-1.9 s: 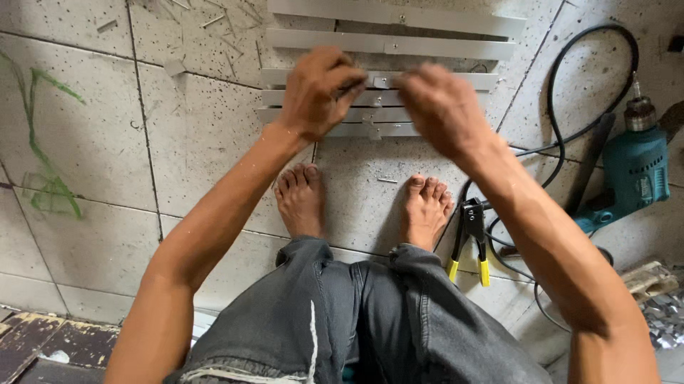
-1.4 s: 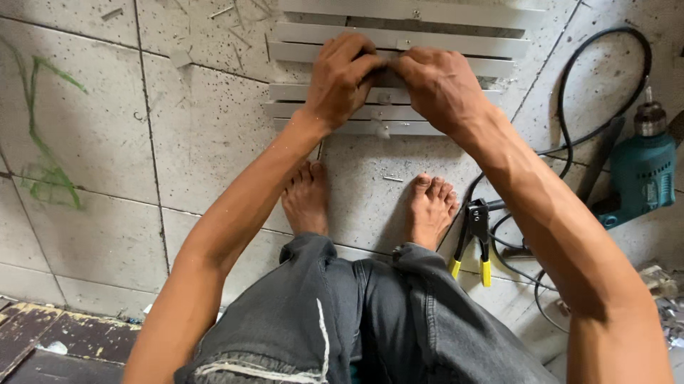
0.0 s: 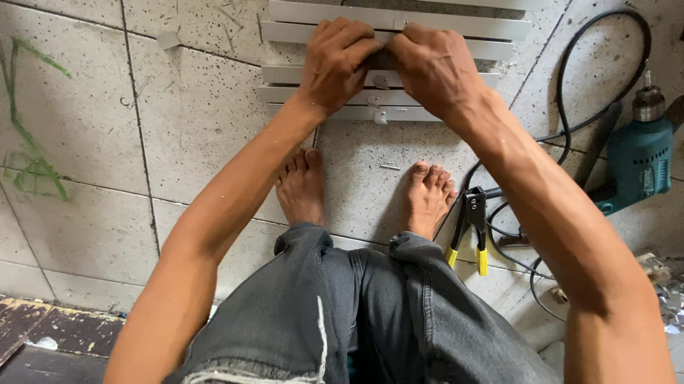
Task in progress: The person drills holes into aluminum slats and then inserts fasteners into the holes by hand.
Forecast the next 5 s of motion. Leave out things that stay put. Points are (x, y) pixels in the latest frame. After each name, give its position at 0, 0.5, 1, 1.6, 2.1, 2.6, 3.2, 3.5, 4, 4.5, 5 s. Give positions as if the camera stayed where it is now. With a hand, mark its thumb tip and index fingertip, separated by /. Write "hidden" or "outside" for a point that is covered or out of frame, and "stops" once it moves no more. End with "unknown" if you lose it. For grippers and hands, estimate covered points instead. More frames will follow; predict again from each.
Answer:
aluminum slat with small bracket: (376, 97) (376, 97) (376, 97) (376, 97) (374, 85) (375, 85) (379, 76) stops
aluminum slat with small bracket: (381, 78) (380, 66) (382, 66) (386, 60) stops
left hand: (373, 48)/(379, 44) (364, 76)/(370, 67) (371, 70)/(375, 67) (360, 95)/(364, 87) (364, 94)/(368, 88) (357, 92)/(363, 91) (366, 128)/(361, 113) (363, 123)/(367, 120) (358, 121)/(364, 123) (358, 132)/(361, 128) (367, 140)/(359, 114)
right hand: (403, 42)/(400, 52) (387, 69)/(385, 73) (407, 70)/(384, 73) (392, 114)/(388, 102) (387, 99)/(382, 98) (389, 93)/(379, 102) (404, 133)/(395, 118) (385, 129)/(372, 128) (395, 135)/(370, 128) (612, 235)/(625, 230) (636, 179)/(625, 181)

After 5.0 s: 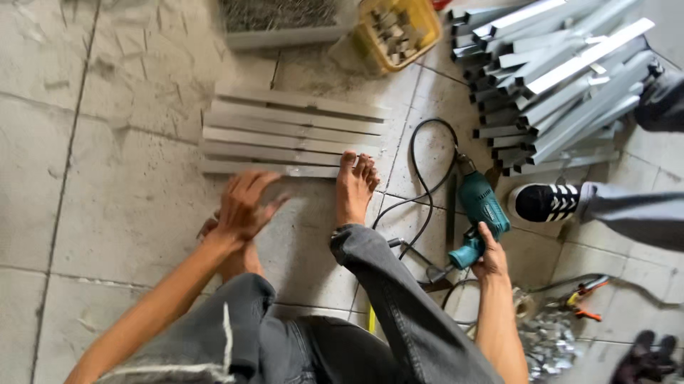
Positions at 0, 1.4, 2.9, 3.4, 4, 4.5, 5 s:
teal electric drill: (482, 205) (523, 71) (298, 150) (278, 126) (284, 132) (356, 185) (324, 164)
aluminum slat with small bracket: (291, 170) (287, 153) (286, 165) (287, 168) (290, 169) (295, 193) (297, 195)
left hand: (287, 195)/(280, 174) (280, 155)/(281, 155) (259, 166)/(271, 154) (256, 162)/(272, 155) (263, 152)/(272, 155) (272, 189)/(281, 179) (260, 138)/(265, 146)
right hand: (479, 223)/(477, 228) (464, 100)/(475, 85) (344, 157)/(315, 149) (322, 130)/(293, 137) (325, 157)/(304, 128) (409, 227)/(390, 165) (363, 193)/(353, 152)

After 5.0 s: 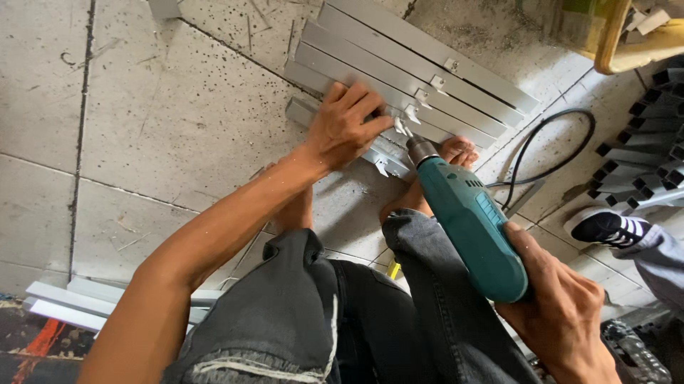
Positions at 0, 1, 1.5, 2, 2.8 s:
teal electric drill: (470, 226) (480, 198) (481, 197) (467, 195) (497, 228)
aluminum slat with small bracket: (394, 119) (392, 112) (394, 111) (397, 117) (387, 148)
left hand: (379, 107)/(382, 123) (378, 93)/(382, 109) (379, 94)/(381, 113) (383, 102)/(382, 116) (400, 102)/(398, 107)
right hand: (494, 272)/(516, 232) (529, 221)/(510, 191) (533, 219)/(501, 192) (506, 255)/(516, 185) (530, 284)/(555, 235)

